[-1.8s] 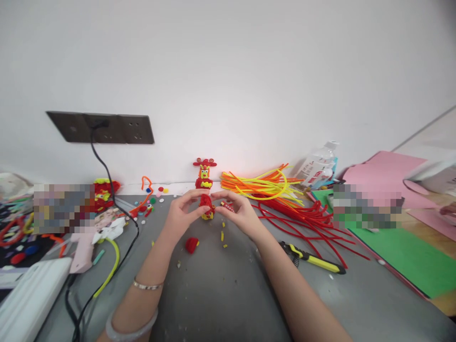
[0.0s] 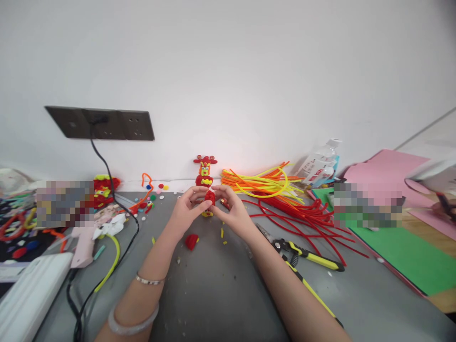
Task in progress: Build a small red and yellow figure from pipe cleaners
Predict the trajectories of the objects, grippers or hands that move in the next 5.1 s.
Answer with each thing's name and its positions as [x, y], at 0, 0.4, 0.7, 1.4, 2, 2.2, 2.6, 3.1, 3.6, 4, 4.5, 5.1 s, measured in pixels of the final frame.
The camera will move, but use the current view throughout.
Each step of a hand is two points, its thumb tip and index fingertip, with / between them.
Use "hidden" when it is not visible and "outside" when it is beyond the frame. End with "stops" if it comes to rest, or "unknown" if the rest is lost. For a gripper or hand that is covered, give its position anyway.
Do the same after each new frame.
left hand: [211, 199]/[209, 191] [211, 202]/[211, 193] [212, 205]/[214, 194] [197, 191]/[195, 194] [214, 206]/[212, 192] [213, 205]/[210, 193] [215, 208]/[212, 195] [215, 207]/[210, 186] [216, 208]/[214, 193] [217, 210]/[216, 196] [211, 203]/[210, 194] [210, 202]/[207, 193]
right hand: [209, 205]/[212, 189] [214, 200]/[213, 192] [213, 201]/[215, 193] [215, 200]/[217, 190] [215, 204]/[217, 192] [215, 204]/[216, 192] [217, 201]/[215, 193] [217, 201]/[218, 194] [218, 201]/[218, 195] [217, 205]/[218, 198] [215, 204]/[212, 192] [211, 208]/[213, 196]

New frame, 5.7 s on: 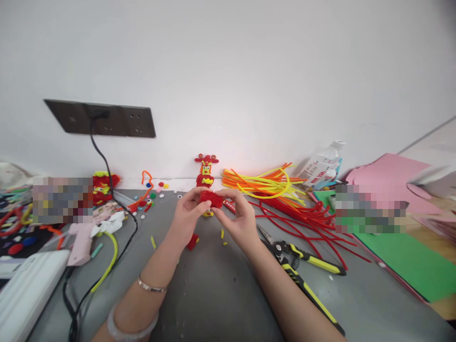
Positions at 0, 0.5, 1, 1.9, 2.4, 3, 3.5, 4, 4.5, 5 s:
red pipe cleaner coil: [211, 199] [210, 197] [212, 195] [212, 200] [215, 194] [214, 194] [206, 196] [188, 200] [180, 206] [180, 206]
left hand: [211, 200]/[208, 191] [211, 198]/[209, 191] [211, 195]/[214, 192] [210, 195]/[210, 195] [212, 197]/[210, 194] [211, 194]/[212, 196] [204, 194]/[203, 191] [194, 202]/[187, 195] [169, 178]/[167, 191] [162, 176]/[160, 176]
right hand: [211, 208]/[215, 196] [215, 207]/[214, 206] [219, 202]/[220, 203] [216, 202]/[218, 202] [223, 194]/[226, 197] [220, 196]/[228, 197] [215, 201]/[222, 191] [244, 183]/[246, 181] [294, 183]/[295, 178] [294, 221]/[293, 221]

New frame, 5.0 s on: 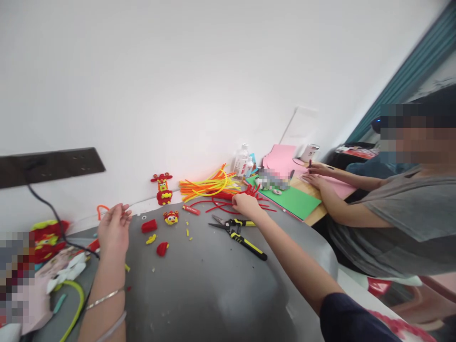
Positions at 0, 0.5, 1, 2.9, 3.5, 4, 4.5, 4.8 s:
red pipe cleaner: hidden [245, 146] [188, 183] [164, 213] [179, 205] [186, 214] stops
black and yellow pliers: [237, 231] [237, 231] [237, 231] [251, 227] [235, 243] [214, 249] stops
left hand: [124, 205]/[121, 207] [130, 203]/[129, 211] [172, 213]/[171, 215] [173, 209]/[166, 216] [177, 210]/[169, 215] [185, 215]/[176, 221] stops
right hand: [235, 206]/[234, 206] [218, 171]/[218, 180] [176, 197]/[175, 206] [260, 232]/[245, 241] [229, 243]/[236, 243] [205, 252]/[214, 245] stops

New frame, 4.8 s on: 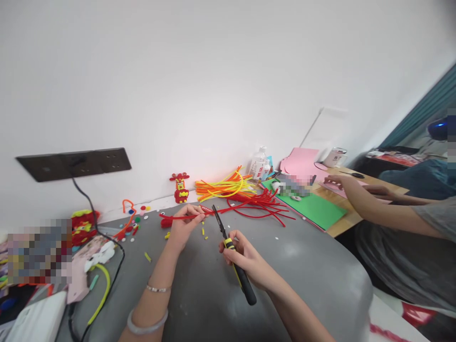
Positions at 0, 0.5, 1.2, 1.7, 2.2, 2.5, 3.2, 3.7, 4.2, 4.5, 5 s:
red pipe cleaner: [205, 214] [205, 215] [206, 215] [212, 212] [213, 213] [205, 207] [204, 217] [204, 219] [202, 221] [185, 219] [183, 212]
black and yellow pliers: [230, 248] [230, 245] [229, 244] [236, 245] [234, 253] [239, 253] [232, 251] [231, 251] [233, 253] [235, 249] [255, 224]
left hand: [204, 214]/[197, 219] [205, 217]/[198, 222] [207, 217]/[201, 221] [205, 217]/[201, 220] [203, 219]/[198, 222] [199, 214]/[193, 219] [204, 219]/[197, 224] [204, 220]/[197, 225] [206, 222]/[198, 226] [199, 215]/[195, 219] [197, 210]/[197, 209]
right hand: [223, 248]/[231, 244] [225, 245]/[229, 239] [220, 248]/[224, 230] [229, 255]/[223, 227] [225, 258]/[221, 233] [226, 256]/[224, 248] [220, 251]/[229, 261] [219, 250]/[229, 260] [222, 254]/[232, 262] [229, 249]/[230, 261] [249, 229]/[250, 219]

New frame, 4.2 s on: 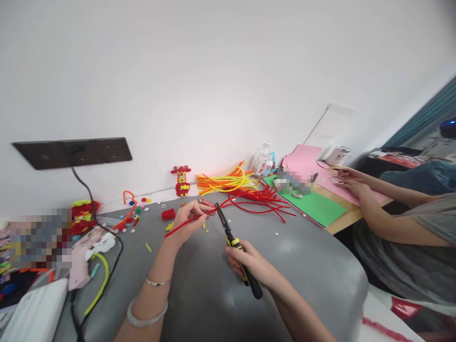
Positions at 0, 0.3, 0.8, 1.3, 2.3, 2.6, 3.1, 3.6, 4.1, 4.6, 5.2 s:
red pipe cleaner: [204, 214] [186, 211] [184, 205] [186, 201] [202, 196] [203, 193] [205, 188] [204, 189] stops
black and yellow pliers: [234, 246] [236, 243] [255, 219] [246, 215] stops
left hand: [208, 215]/[199, 219] [200, 208]/[196, 212] [198, 204]/[198, 203] [198, 199]/[198, 201] [184, 196]/[184, 196] [184, 196]/[186, 194] [195, 199]/[195, 201] [199, 202]/[196, 202] [195, 205]/[196, 201] [195, 205]/[194, 205] [194, 204]/[194, 205]
right hand: [223, 247]/[232, 255] [230, 242]/[231, 254] [250, 223]/[250, 214] [204, 202]/[202, 196] [196, 198]/[193, 199] [200, 195]/[196, 196] [201, 197]/[200, 195] [198, 198]/[199, 196] stops

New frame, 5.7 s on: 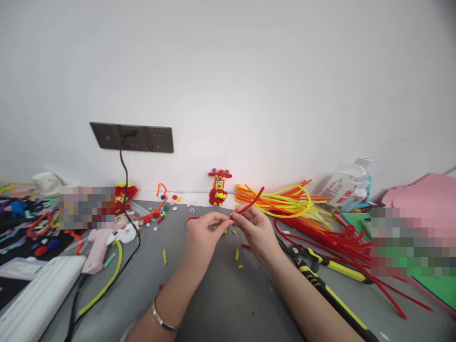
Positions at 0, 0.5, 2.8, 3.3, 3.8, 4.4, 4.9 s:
red pipe cleaner: [249, 205] [250, 209] [242, 214] [244, 214] [239, 198] [246, 211] [244, 212]
left hand: [232, 220]/[231, 223] [234, 217]/[232, 212] [228, 212]/[224, 208] [229, 213]/[223, 207] [220, 205]/[212, 202] stops

